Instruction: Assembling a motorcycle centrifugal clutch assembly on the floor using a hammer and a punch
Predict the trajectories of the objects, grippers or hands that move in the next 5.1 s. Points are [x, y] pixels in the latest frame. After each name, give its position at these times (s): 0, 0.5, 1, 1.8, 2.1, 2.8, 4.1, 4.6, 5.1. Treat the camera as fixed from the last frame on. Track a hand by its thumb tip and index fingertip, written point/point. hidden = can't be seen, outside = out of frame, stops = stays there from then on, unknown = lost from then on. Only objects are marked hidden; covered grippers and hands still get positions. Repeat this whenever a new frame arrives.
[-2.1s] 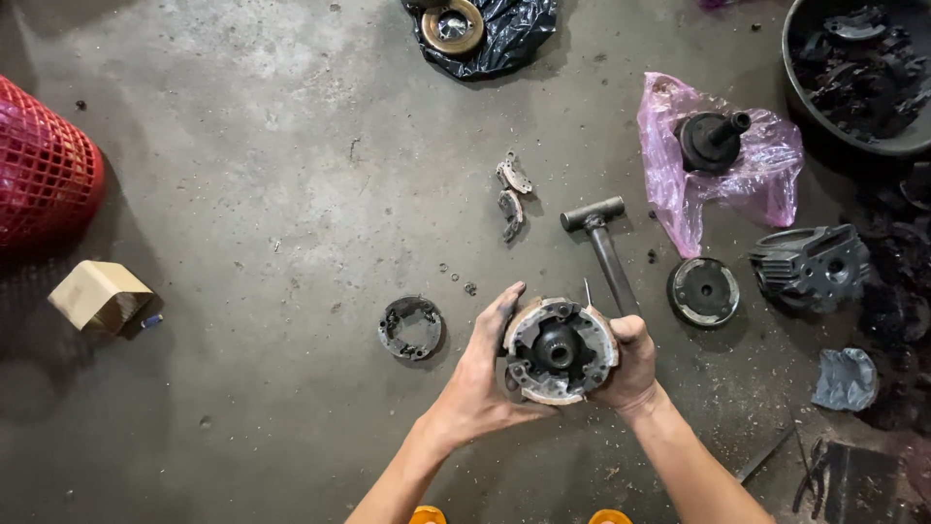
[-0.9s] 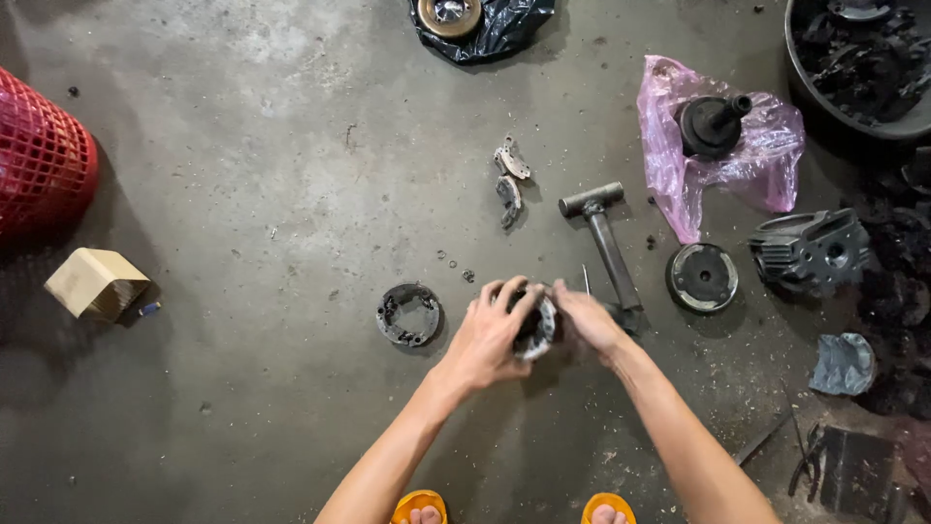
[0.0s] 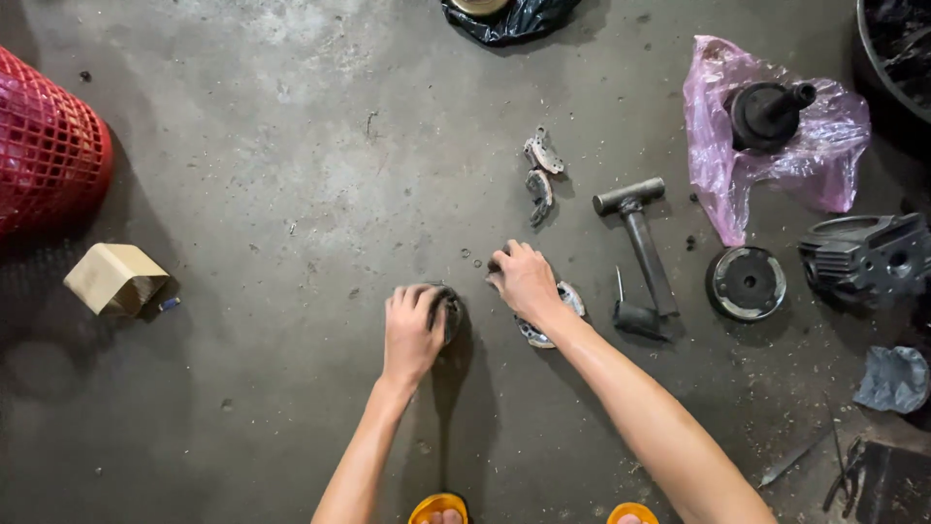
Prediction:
left hand: [446, 305]/[443, 293] [467, 262]/[469, 261] [501, 320]/[489, 312] [517, 335]/[516, 324] [516, 338]/[519, 335] [505, 338]/[516, 319] [491, 278]/[489, 271] [482, 268]/[482, 264] [484, 305]/[488, 297]
right hand: [492, 279]/[497, 268] [526, 253]/[529, 245] [536, 287]/[538, 277] [511, 269]/[510, 258] [503, 280]/[504, 269] [499, 277]/[499, 271] [496, 274]/[499, 267] [544, 255]/[549, 250] [572, 315]/[570, 307]

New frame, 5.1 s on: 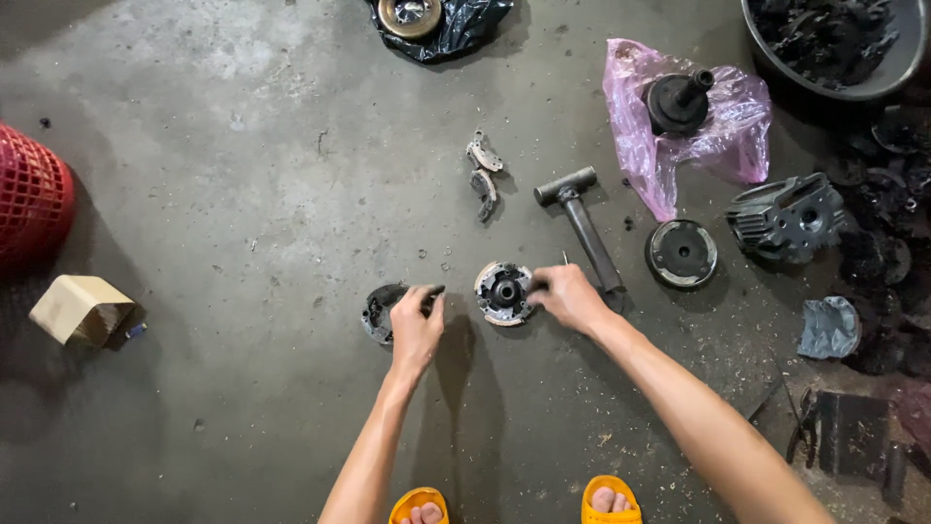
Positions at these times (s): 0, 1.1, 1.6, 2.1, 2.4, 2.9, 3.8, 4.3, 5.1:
metal pliers: [803, 431] [803, 431] [803, 431] [803, 436] [817, 407] [813, 400] [524, 247] [527, 249] [555, 233]
small metal circlip: [422, 253] hidden hidden hidden hidden hidden [513, 221] [518, 230] hidden
left hand: [442, 298]/[445, 290] [421, 263]/[417, 252] [447, 286]/[447, 283] [501, 199]/[496, 206] [529, 233]/[524, 231] [493, 229]/[497, 223] [501, 230]/[502, 219] [512, 232]/[509, 233] [522, 242]/[518, 245]
right hand: [529, 300]/[527, 293] [541, 314]/[535, 307] [725, 298]/[713, 299] [783, 436]/[798, 445] [800, 406]/[816, 413] [825, 372]/[816, 368] [526, 253]/[527, 281] [525, 251]/[533, 282] [525, 254]/[529, 259]

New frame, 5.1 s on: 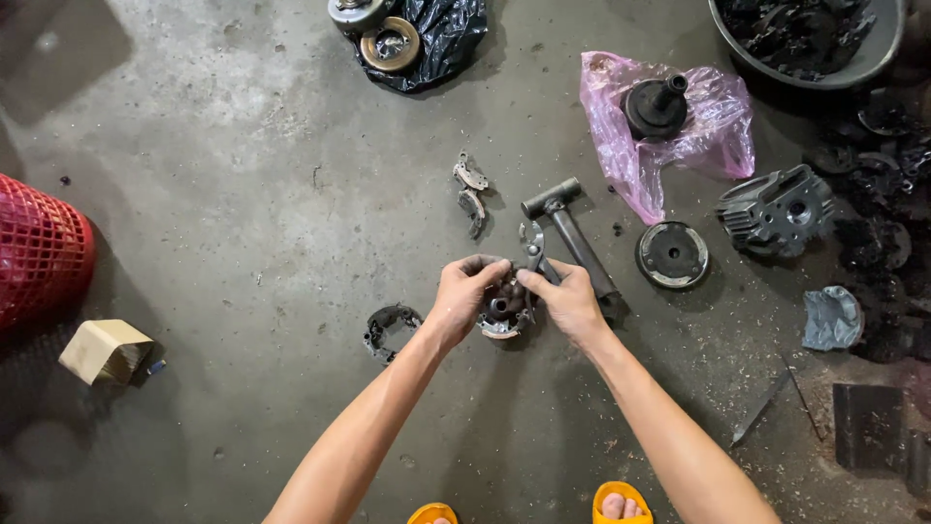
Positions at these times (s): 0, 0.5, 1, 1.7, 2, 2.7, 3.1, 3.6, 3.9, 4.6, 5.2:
centrifugal clutch assembly: [503, 309] [503, 309] [503, 309] [493, 311] [495, 312] [496, 310] [495, 311] [499, 310] [500, 311] [493, 344] [494, 347]
metal pliers: [535, 255] [531, 259] [523, 277] [515, 288] [509, 292] [517, 288] [504, 286] [517, 288] [508, 285] [506, 330] [503, 325]
left hand: [507, 264]/[504, 266] [526, 275]/[521, 264] [482, 267]/[480, 272] [494, 279]/[489, 282] [490, 294]/[491, 283] [492, 292]/[494, 279] [492, 292]/[494, 280] [493, 292]/[494, 281] [495, 294]/[495, 286] [486, 325]/[484, 316] [485, 328]/[484, 319]
right hand: [510, 275]/[515, 281] [524, 275]/[526, 280] [527, 295]/[532, 309] [530, 290]/[526, 298] [522, 289]/[522, 302] [518, 284]/[531, 279] [514, 282]/[524, 297] [521, 282]/[534, 275] [503, 303]/[526, 303] [510, 321]/[520, 337] [496, 339]/[512, 329]

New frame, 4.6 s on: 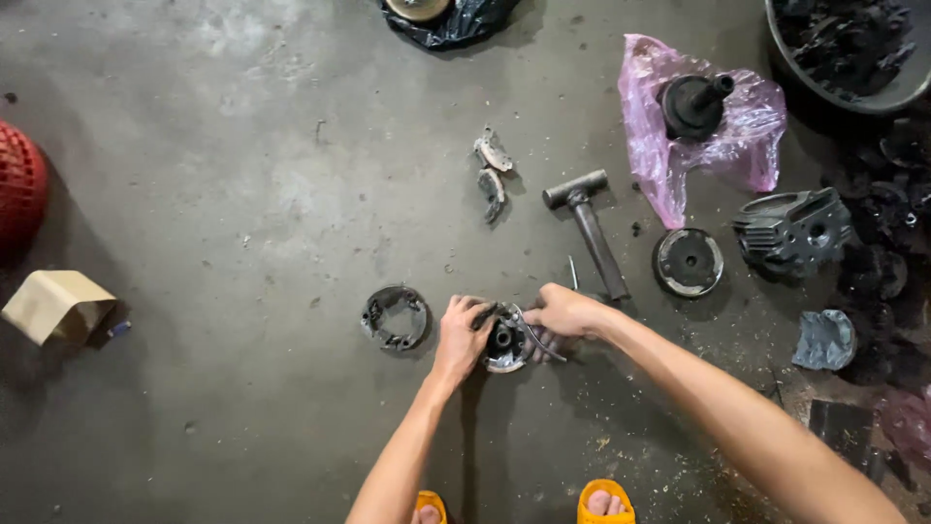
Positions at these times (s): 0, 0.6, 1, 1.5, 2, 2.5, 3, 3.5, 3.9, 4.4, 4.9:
centrifugal clutch assembly: [503, 339] [504, 343] [503, 343] [505, 344] [503, 341] [504, 341] [496, 316] stops
metal pliers: [529, 330] [525, 323] [524, 322] [525, 323] [508, 289] [501, 310] [525, 271] [534, 275] [497, 278] [489, 287] [489, 287]
left hand: [497, 319]/[496, 309] [496, 323]/[495, 313] [496, 324]/[495, 313] [495, 327]/[493, 311] [520, 369]/[486, 313] [522, 371]/[488, 312] [446, 270]/[439, 259] [451, 266]/[442, 267] [462, 275]/[457, 271] [472, 279]/[470, 277] [475, 280]/[474, 282]
right hand: [523, 317]/[532, 332] [508, 335]/[521, 323] [527, 307]/[533, 308] [529, 301]/[540, 316] [507, 289]/[517, 303] [505, 316]/[517, 320] [535, 271]/[541, 274] [531, 286]/[534, 308] [497, 288]/[508, 315] [489, 295]/[506, 323] [496, 291]/[503, 321]

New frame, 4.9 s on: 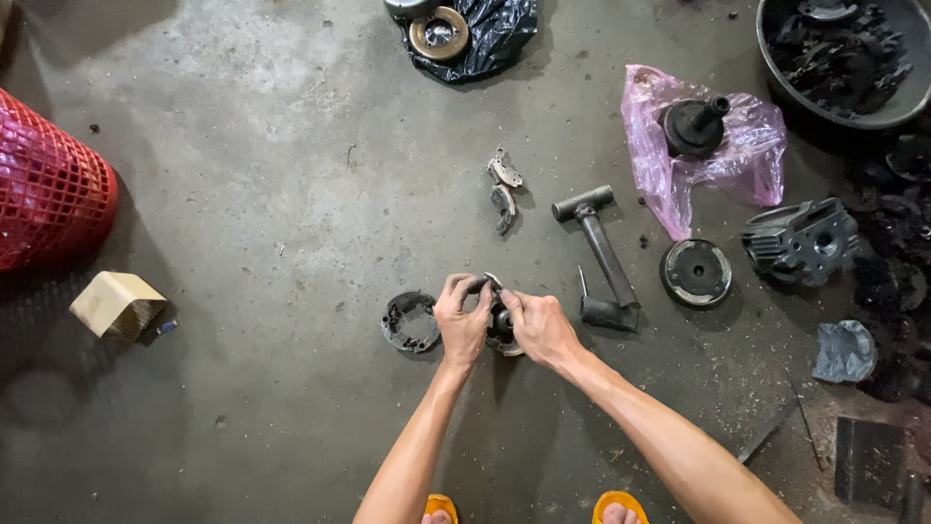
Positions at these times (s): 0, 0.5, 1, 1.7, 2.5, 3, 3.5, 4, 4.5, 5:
metal pliers: [500, 290] [539, 315] [535, 291] [533, 293] [528, 309] [527, 312] [535, 313] [532, 310] [524, 287] [520, 276]
left hand: [488, 283]/[487, 284] [497, 311]/[494, 307] [480, 350]/[480, 350] [495, 288]/[489, 294] [500, 305]/[500, 295] [499, 306]/[500, 294] [500, 310]/[501, 296] [499, 306]/[500, 294] [523, 339]/[487, 285] [518, 353]/[486, 300]
right hand: [507, 292]/[513, 323] [521, 329]/[528, 351] [533, 301]/[542, 317] [532, 303]/[542, 322] [531, 300]/[527, 315] [529, 302]/[530, 319] [522, 310]/[531, 314] [526, 299]/[534, 311] [514, 279]/[538, 290] [522, 279]/[525, 294]

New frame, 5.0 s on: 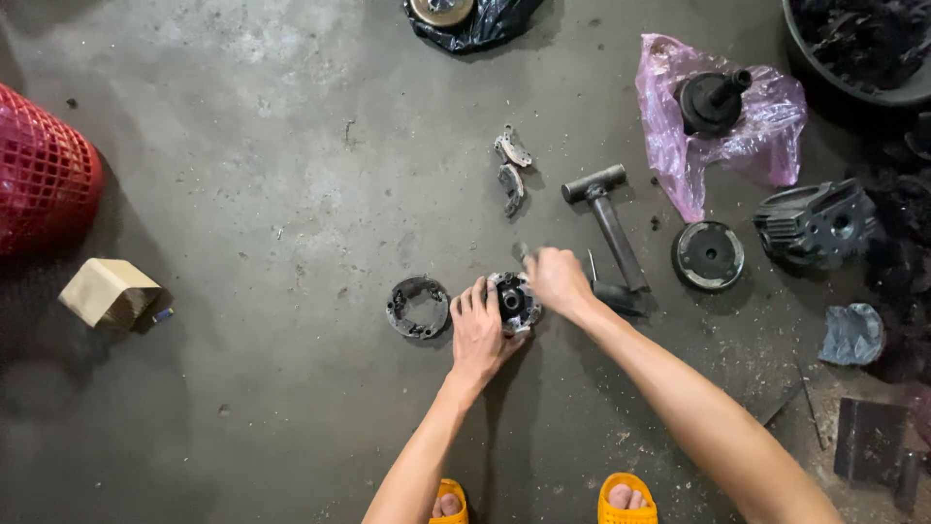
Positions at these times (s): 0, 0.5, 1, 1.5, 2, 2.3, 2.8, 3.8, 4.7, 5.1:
metal pliers: [527, 261] [545, 260] [553, 248] [503, 263] [500, 266] [502, 266] [520, 248] [553, 278] [551, 262] [537, 296]
left hand: [523, 339]/[491, 285] [466, 242]/[468, 246] [463, 259]/[464, 232] [486, 255]/[480, 251] [485, 257]/[483, 259] [489, 257]/[486, 261] [499, 261]/[496, 265] [490, 299]/[485, 299] [505, 263]/[499, 268] [507, 282]/[503, 274]
right hand: [529, 264]/[532, 278] [555, 260]/[556, 267] [549, 263]/[555, 279] [509, 276]/[513, 304] [505, 269]/[519, 306] [512, 269]/[523, 311] [498, 272]/[506, 274] [538, 293]/[542, 304] [546, 274]/[547, 272] [540, 281]/[536, 289]

